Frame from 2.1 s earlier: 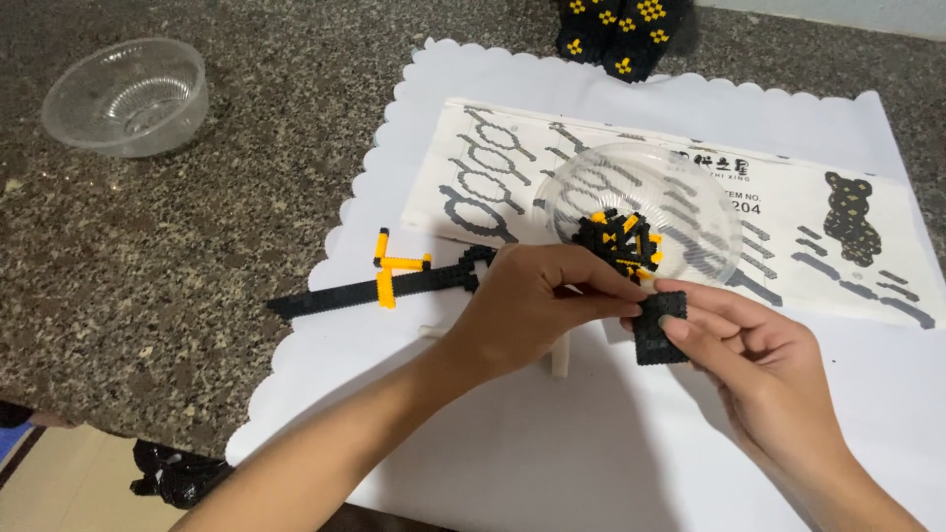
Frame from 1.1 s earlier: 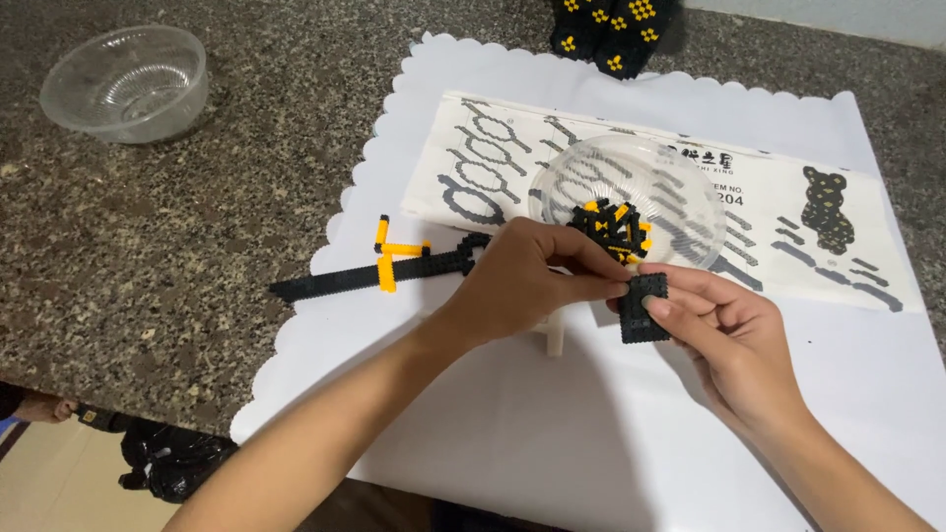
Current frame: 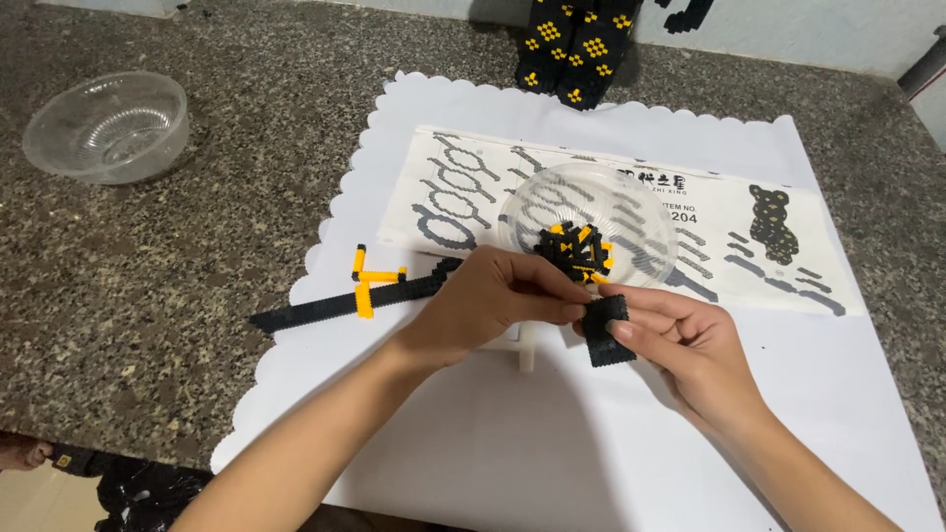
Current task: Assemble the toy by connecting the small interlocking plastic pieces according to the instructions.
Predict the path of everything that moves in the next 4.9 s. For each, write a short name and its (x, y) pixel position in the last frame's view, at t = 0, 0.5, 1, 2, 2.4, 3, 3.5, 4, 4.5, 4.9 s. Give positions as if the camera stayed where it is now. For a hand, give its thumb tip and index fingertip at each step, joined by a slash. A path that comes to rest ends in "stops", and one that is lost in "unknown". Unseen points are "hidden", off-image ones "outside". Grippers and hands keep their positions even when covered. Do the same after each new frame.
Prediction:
black rectangular brick assembly: (608, 331) (604, 332) (601, 333) (595, 347) (594, 343) (593, 343) (588, 344) (592, 349) stops
small white plastic hammer: (525, 347) (525, 347) (525, 347) (542, 340) (602, 317) (590, 335) (598, 317) (594, 334) (544, 326) (546, 328)
left hand: (580, 316)/(584, 296) (578, 319)/(585, 297) (576, 317)/(584, 301) (533, 335)/(527, 334) (586, 321)/(587, 321) (578, 337)/(584, 337) (582, 318)/(592, 317) (584, 340)/(587, 339) (539, 323)/(532, 317) (550, 303)/(558, 298)
right hand: (615, 332)/(604, 290) (603, 334)/(596, 290) (598, 339)/(592, 295) (603, 351)/(600, 317) (605, 362)/(596, 315) (602, 353)/(592, 314) (602, 361)/(600, 325) (600, 372)/(595, 326) (610, 372)/(608, 330) (665, 265)/(675, 270)

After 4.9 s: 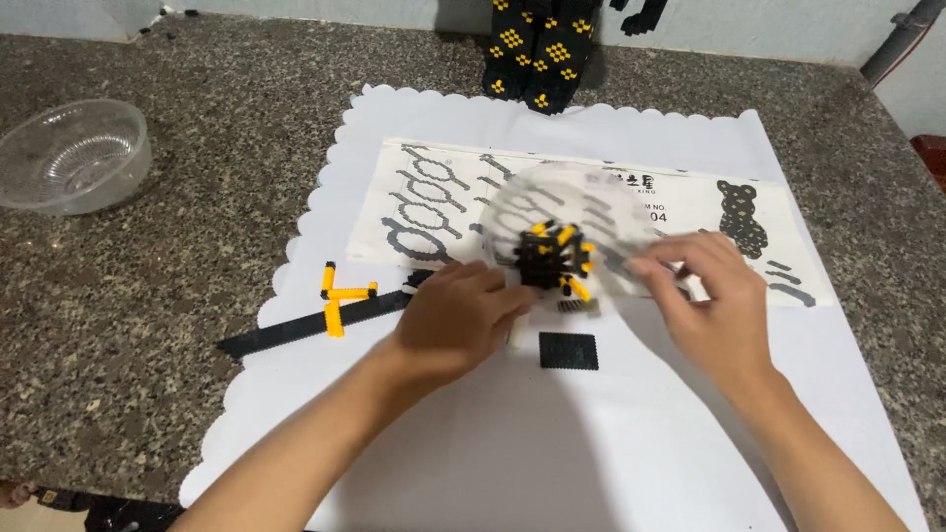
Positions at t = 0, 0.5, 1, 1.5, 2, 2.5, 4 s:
clear plastic bowl of black and yellow bricks: (569, 236) (595, 255) stops
left hand: (519, 307)/(527, 301) (534, 323)/(544, 324) (535, 323)/(539, 323) (528, 321)/(532, 316) (525, 328)/(533, 321) stops
right hand: (628, 263)/(637, 267) (623, 297)/(614, 268) (605, 296)/(605, 274) (613, 290)/(612, 281) (625, 295)/(607, 287) (613, 306)/(609, 292) (597, 304)/(583, 253)

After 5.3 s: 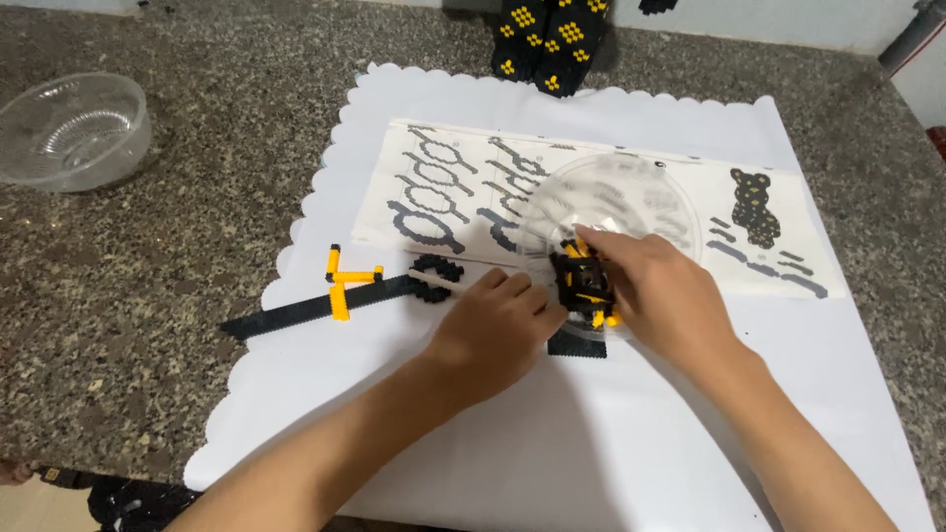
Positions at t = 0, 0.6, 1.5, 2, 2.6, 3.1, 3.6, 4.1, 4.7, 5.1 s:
small white plastic hammer: (436, 279) (436, 279) (436, 279) (436, 279) (436, 279) (436, 279) (436, 279) (436, 279) (568, 330) (573, 344)
clear plastic bowl of black and yellow bricks: (609, 242) (602, 240) (590, 221) stops
left hand: (532, 325)/(542, 323) (534, 327)/(544, 318) (582, 329)/(580, 313) (545, 333)/(555, 332) (562, 295)/(572, 281) (551, 343)/(557, 342) (550, 351)/(556, 347) (537, 352)/(566, 344) (555, 320)/(559, 330) (548, 349)/(554, 354)
right hand: (616, 272)/(585, 236) (615, 269)/(601, 236) (591, 324)/(614, 273) (584, 351)/(584, 331) (592, 319)/(604, 286) (594, 359)/(592, 354) (595, 356)/(591, 352) (595, 354)/(598, 356) (601, 351)/(596, 344) (604, 350)/(600, 345)

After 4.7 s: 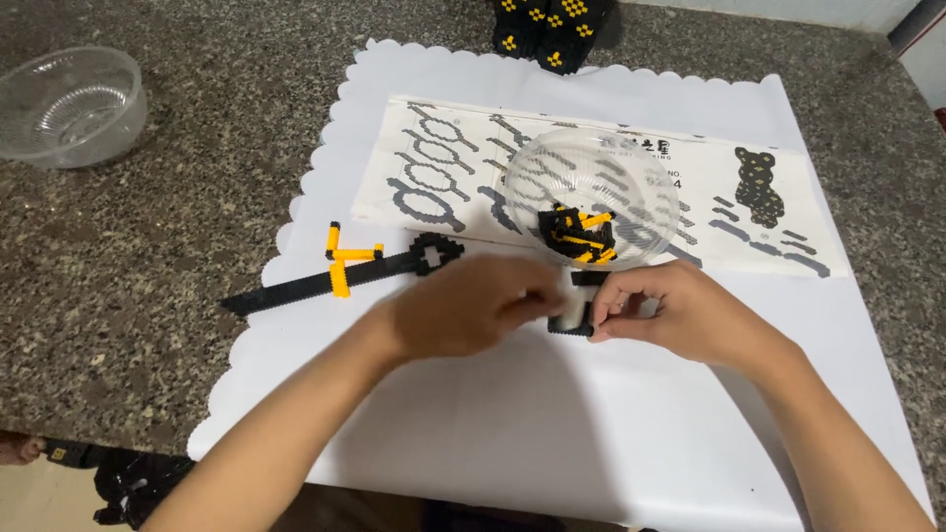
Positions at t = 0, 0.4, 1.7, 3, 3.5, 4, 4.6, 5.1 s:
small white plastic hammer: (569, 306) (574, 322) (550, 300) hidden (439, 242) stops
clear plastic bowl of black and yellow bricks: (590, 201) (590, 201) (590, 201) (600, 216) (610, 215) (606, 216) (609, 223) (612, 222)
left hand: (556, 298)/(560, 309) (549, 329)/(554, 333) (540, 299)/(541, 300) (534, 285)/(536, 288) (519, 276)/(566, 279) (530, 289)/(542, 287) (535, 298)/(546, 302) (535, 293)/(548, 295)
right hand: (602, 332)/(596, 325) (605, 331)/(601, 325) (601, 338)/(602, 329) (630, 261)/(623, 253) (621, 258)/(610, 236) (619, 250)/(618, 234) (626, 245)/(613, 240) (613, 257)/(602, 238)

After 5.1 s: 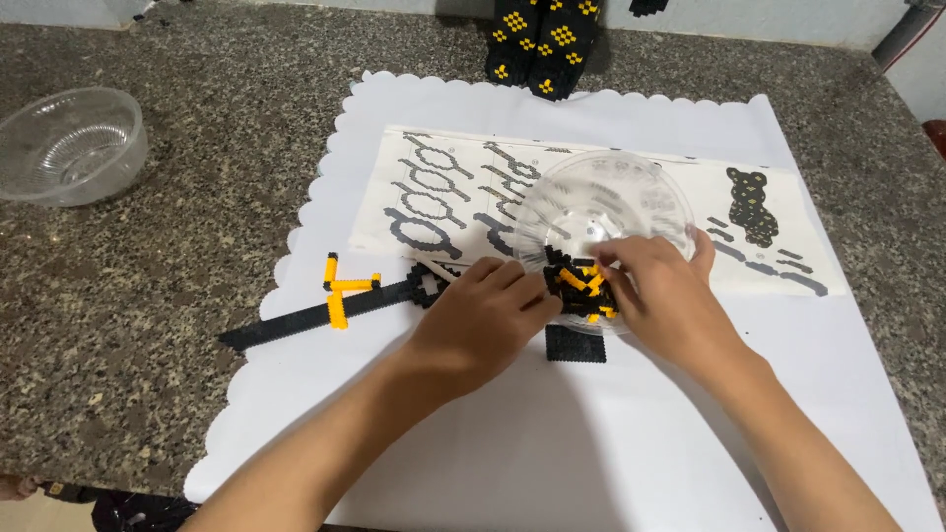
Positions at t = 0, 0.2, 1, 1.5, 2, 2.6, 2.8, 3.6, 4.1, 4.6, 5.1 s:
black rectangular brick assembly: (575, 344) (575, 344) (575, 344) (575, 344) (575, 344) (568, 337) (580, 335) (568, 298) stops
clear plastic bowl of black and yellow bricks: (605, 241) (608, 242) (583, 199) (585, 186) stops
tiny yellow brick: hidden hidden (621, 229) (572, 298) hidden hidden hidden hidden (567, 284) stops
left hand: (531, 312)/(544, 314) (532, 317)/(546, 316) (550, 283)/(556, 250) (569, 313)/(576, 281) (570, 303)/(571, 292) (538, 272)/(548, 265) (537, 272)/(549, 262) (556, 287)/(563, 274) stops
right hand: (606, 275)/(595, 257) (611, 281)/(604, 270) (629, 230)/(621, 218) (583, 298)/(579, 299) (609, 288)/(602, 274) (561, 357)/(550, 322) (561, 346)/(546, 305) (586, 301)/(576, 270) (593, 302)/(575, 269) (594, 298)/(580, 268) (597, 299)/(584, 269)

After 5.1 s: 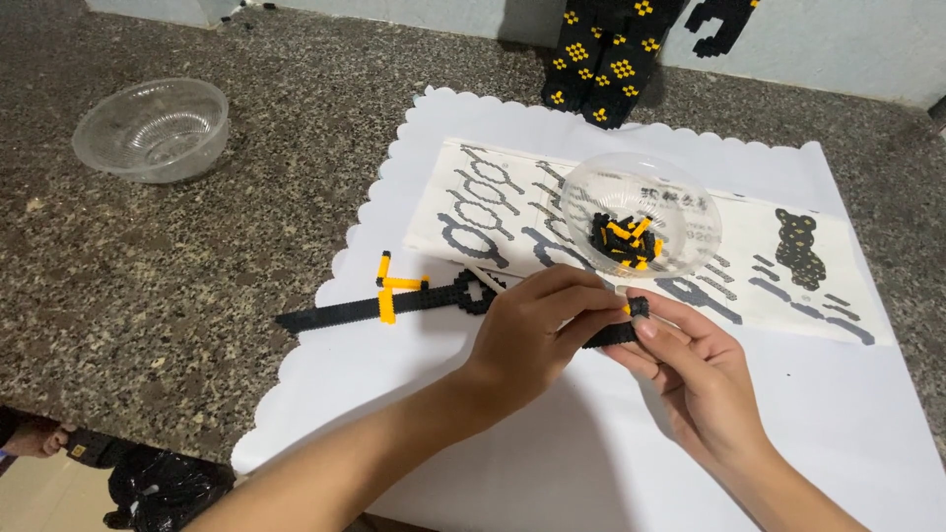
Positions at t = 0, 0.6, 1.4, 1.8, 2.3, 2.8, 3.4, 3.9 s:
black rectangular brick assembly: (616, 325) (618, 325) (621, 366) (614, 356) (623, 353) (623, 350) (613, 352) (614, 356)
small white plastic hammer: (485, 278) (485, 278) (572, 340) (619, 335) (628, 355) (634, 372) (578, 308) hidden
tiny yellow brick: (625, 309) (615, 333) (604, 359) (600, 360) hidden hidden (600, 361) (600, 364)
left hand: (615, 312)/(620, 302) (611, 306)/(612, 306) (558, 338)/(554, 325) (600, 335)/(601, 336) (598, 354)/(601, 368) (614, 374)/(616, 378) (562, 301)/(562, 297) (588, 371)/(595, 351)
right hand: (645, 329)/(632, 298) (640, 335)/(628, 300) (616, 355)/(605, 328) (633, 377)/(612, 316) (629, 374)/(603, 322) stops

